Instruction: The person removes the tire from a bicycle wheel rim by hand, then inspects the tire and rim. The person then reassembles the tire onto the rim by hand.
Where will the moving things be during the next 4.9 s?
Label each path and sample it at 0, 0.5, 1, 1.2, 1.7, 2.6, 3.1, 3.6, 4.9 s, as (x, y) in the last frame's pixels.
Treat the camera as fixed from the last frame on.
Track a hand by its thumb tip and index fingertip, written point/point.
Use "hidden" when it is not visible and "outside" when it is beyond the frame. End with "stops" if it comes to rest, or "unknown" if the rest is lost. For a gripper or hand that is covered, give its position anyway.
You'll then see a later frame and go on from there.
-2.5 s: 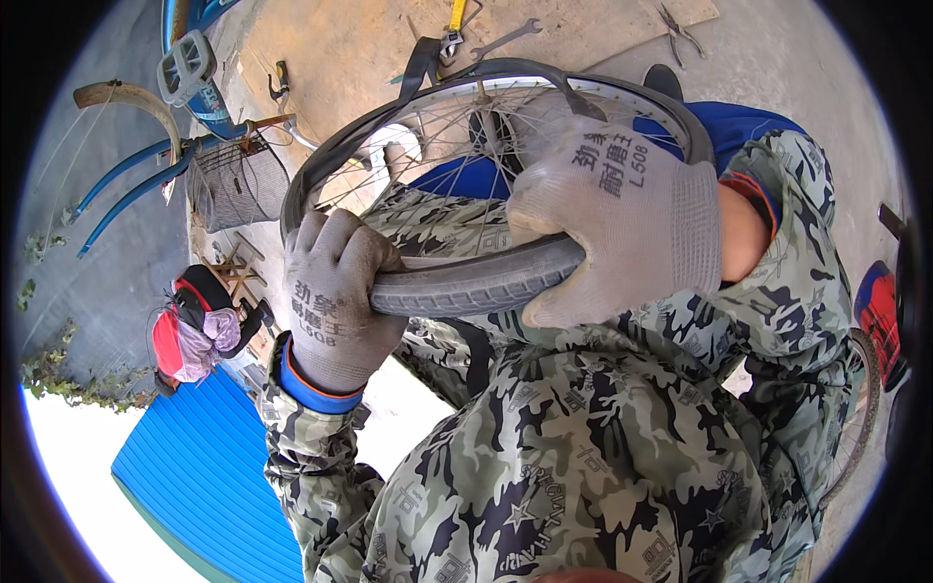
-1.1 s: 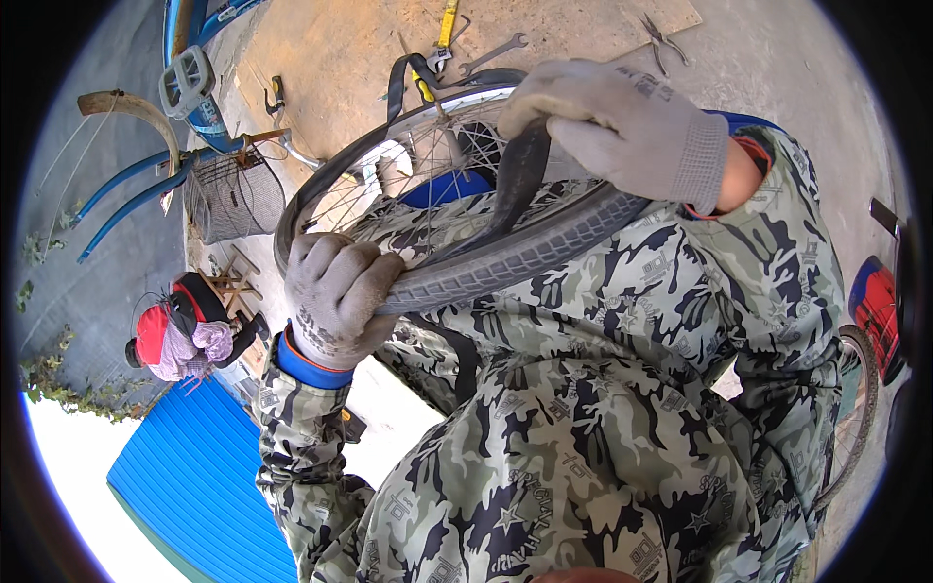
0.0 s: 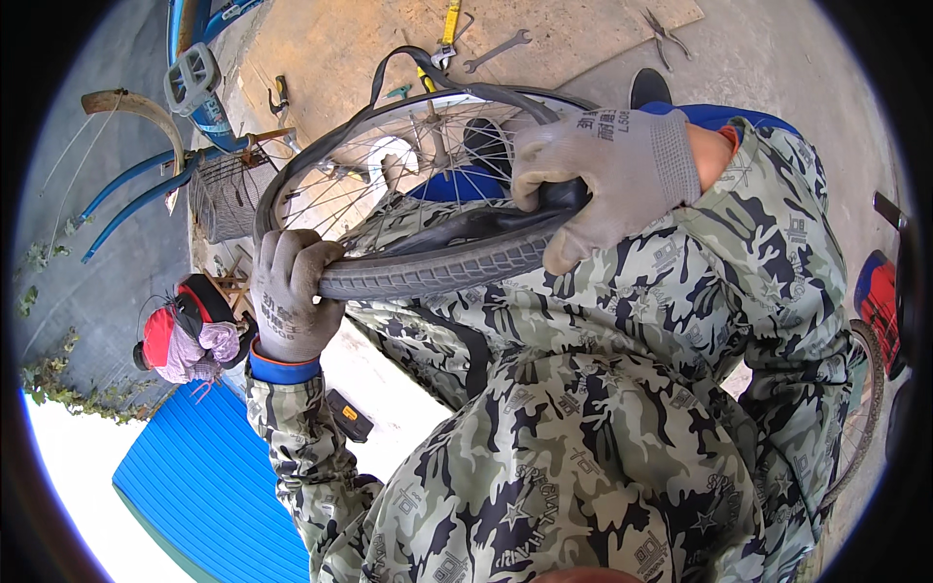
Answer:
left hand: (340, 270)/(338, 248) (348, 279)/(348, 245) (395, 272)/(399, 234) (401, 279)/(407, 243) (396, 278)/(402, 238) (441, 296)/(418, 238) (437, 295)/(416, 253) (440, 291)/(429, 246) (375, 249)/(362, 208)
right hand: (557, 256)/(541, 201) (557, 260)/(550, 217) (533, 258)/(517, 194) (533, 264)/(521, 202) (520, 255)/(485, 182) (526, 280)/(505, 217) (521, 287)/(504, 232) (527, 292)/(496, 223) (559, 180)/(510, 141)

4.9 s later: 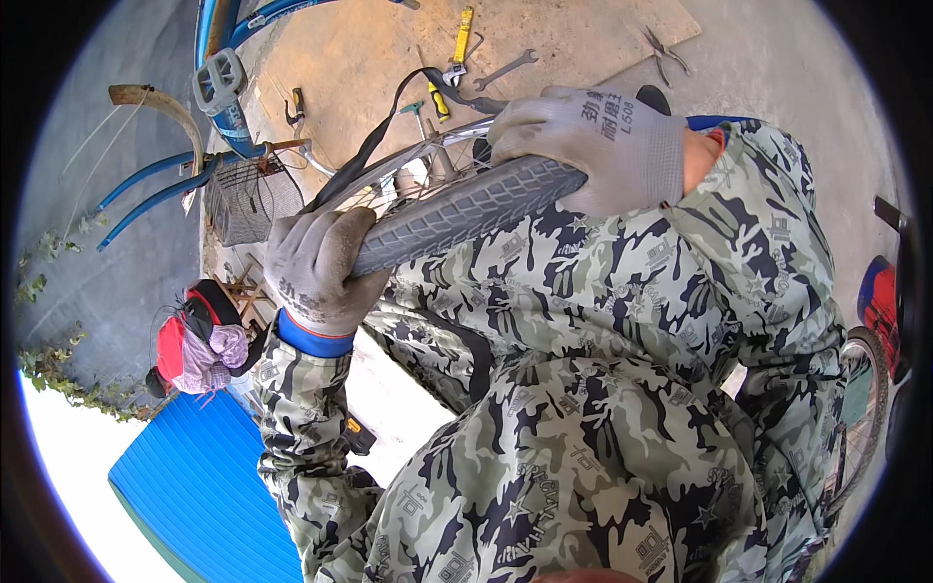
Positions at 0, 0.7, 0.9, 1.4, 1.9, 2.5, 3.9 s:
spoked bicycle wheel with tire: (455, 182) (449, 171) (437, 204) (468, 212) (464, 201) (480, 188) (491, 207)
black rubber inner tube: (426, 76) (427, 79) (421, 109) (458, 114) (448, 110) (460, 97) (467, 108)
left hand: (379, 254)/(368, 216) (380, 284)/(352, 228) (419, 301)/(426, 261) (446, 315)/(450, 270) (429, 314)/(432, 256) (451, 291)/(451, 256) (476, 330)/(459, 283)
right hand: (552, 189)/(505, 153) (524, 255)/(481, 185) (489, 268)/(463, 225) (524, 202)/(516, 190) (576, 287)/(522, 227) (572, 273)/(533, 222) (569, 305)/(553, 243)

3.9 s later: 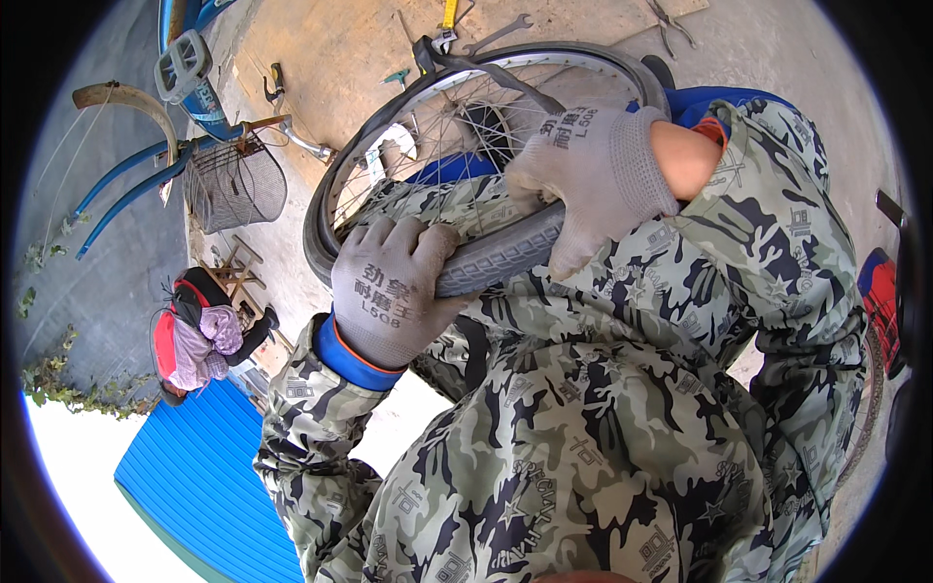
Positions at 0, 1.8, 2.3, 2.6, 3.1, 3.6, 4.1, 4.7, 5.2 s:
spoked bicycle wheel with tire: (481, 163) (473, 185) (492, 138) (494, 148) (496, 165) (498, 161) (486, 161) (466, 165) (483, 157)
black rubber inner tube: (455, 63) (389, 81) (432, 45) (427, 53) (419, 64) (419, 62) (402, 65) (378, 77) (397, 64)
left hand: (467, 296)/(447, 242) (431, 309)/(413, 270) (441, 258)/(440, 218) (443, 275)/(432, 233) (443, 297)/(443, 259) (464, 287)/(457, 256) (443, 289)/(443, 260) (425, 272)/(420, 243) (438, 292)/(434, 256)
right hand: (567, 266)/(549, 202) (551, 308)/(498, 260) (570, 244)/(528, 196) (531, 248)/(505, 217) (526, 276)/(498, 234) (542, 276)/(520, 232) (526, 271)/(507, 240) (517, 273)/(473, 242) (517, 268)/(487, 232)

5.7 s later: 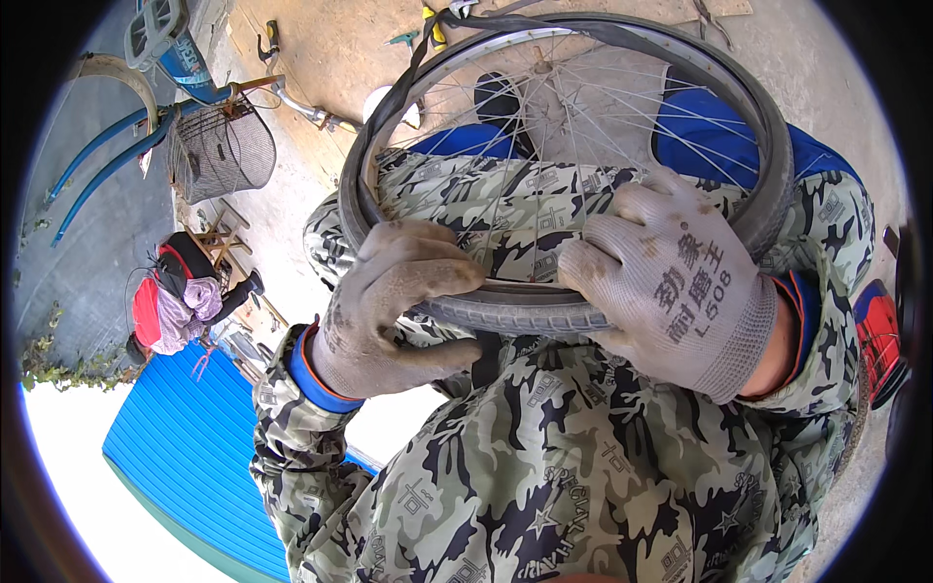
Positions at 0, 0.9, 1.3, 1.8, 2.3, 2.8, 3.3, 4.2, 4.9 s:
spoked bicycle wheel with tire: (563, 163) (536, 159) (579, 108) (525, 106) (573, 132) (585, 140) (578, 144) (661, 103) (667, 138)
black rubber inner tube: (459, 23) (432, 21) (414, 17) (369, 42) (420, 46) (445, 34) (438, 42) outside outside
left hand: (471, 362)/(465, 287) (416, 252)/(389, 221) (518, 272)/(499, 213) (519, 254)/(525, 189) (491, 251)/(480, 213) (505, 264)/(506, 222) (519, 250)/(534, 205) (569, 216)/(595, 166) (577, 261)/(606, 224)
right hand: (606, 309)/(582, 261) (627, 311)/(612, 261) (614, 296)/(592, 204) (618, 279)/(592, 206) (678, 284)/(648, 212) (630, 284)/(610, 229) (633, 293)/(626, 242) (670, 240)/(665, 175) (793, 305)/(867, 246)

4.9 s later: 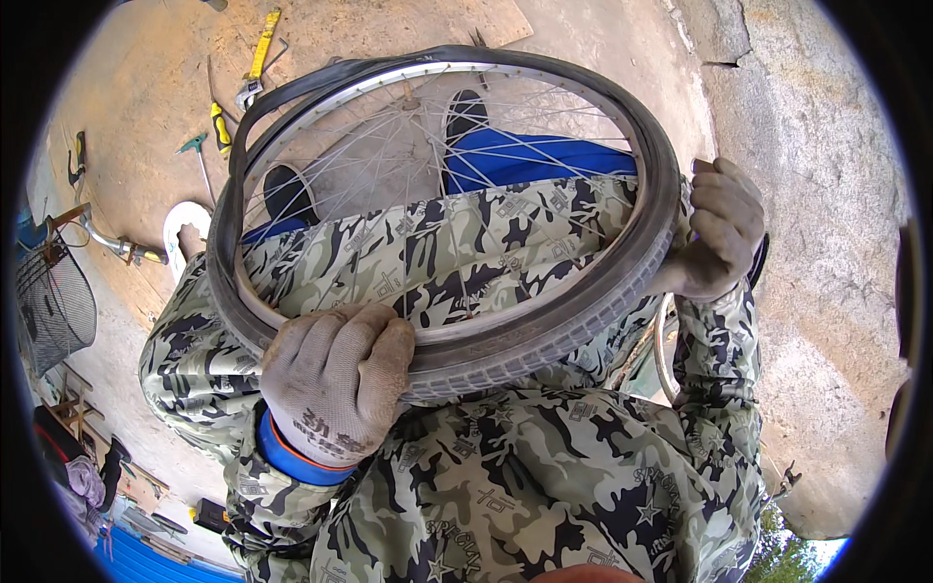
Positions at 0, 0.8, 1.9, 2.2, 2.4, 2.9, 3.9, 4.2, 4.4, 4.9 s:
spoked bicycle wheel with tire: (440, 211) (434, 216) (410, 214) (406, 203) (400, 201) (269, 238) (249, 238) (245, 257) (236, 270) (289, 259)
black rubber inner tube: (277, 98) (277, 110) (231, 123) (217, 125) (210, 124) (89, 208) (114, 307) (108, 291) (105, 320) (140, 301)
left hand: (393, 360)/(402, 325) (390, 365)/(387, 317) (401, 359)/(412, 312) (336, 347)/(332, 300) (295, 323)/(279, 281) (214, 361)/(149, 324) (205, 356)/(236, 307) (207, 375)/(222, 330) (248, 447)/(201, 355) (323, 411)/(291, 353)
right hand: (623, 299)/(686, 215) (624, 271)/(621, 236) (510, 341)/(472, 305) (549, 307)/(496, 274) (535, 291)/(490, 245) (446, 281)/(306, 231) (488, 305)/(365, 238) (479, 342)/(361, 285) (479, 348)/(369, 286) (411, 410)/(310, 356)

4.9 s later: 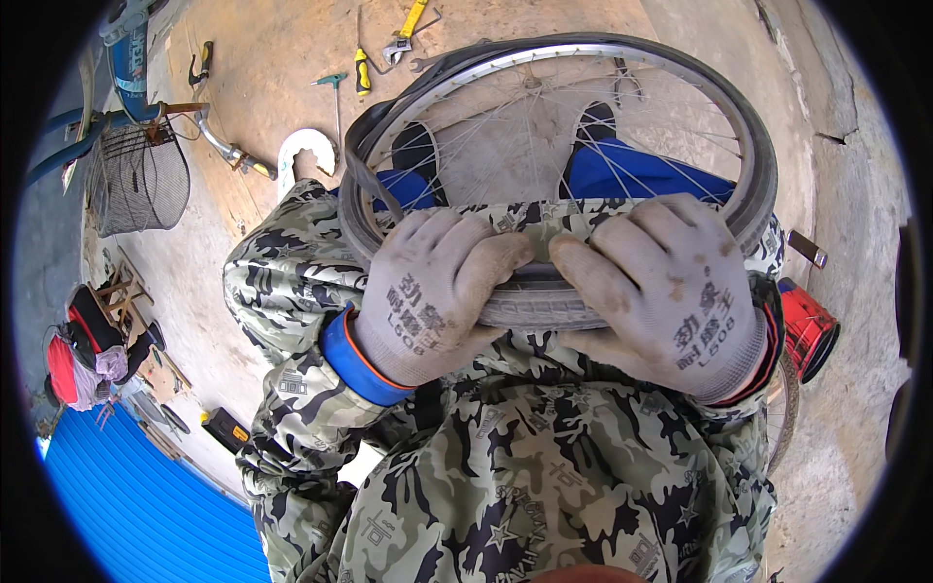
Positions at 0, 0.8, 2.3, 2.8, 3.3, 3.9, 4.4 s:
spoked bicycle wheel with tire: (554, 168) (564, 168) (569, 179) (558, 184) (602, 177) (576, 169) (551, 172)
black rubber inner tube: (357, 146) (385, 133) (405, 146) (390, 150) (440, 142) (399, 124) (368, 122)
left hand: (499, 314)/(529, 241) (539, 291)/(533, 251) (503, 317)/(528, 262) (485, 297)/(491, 264) (504, 303)/(520, 257) (463, 266)/(474, 222) (491, 264)/(510, 219)
right hand: (598, 323)/(571, 241) (592, 305)/(588, 252) (604, 316)/(605, 264) (600, 331)/(590, 267) (632, 280)/(633, 266) (642, 284)/(640, 245) (698, 250)/(694, 191)

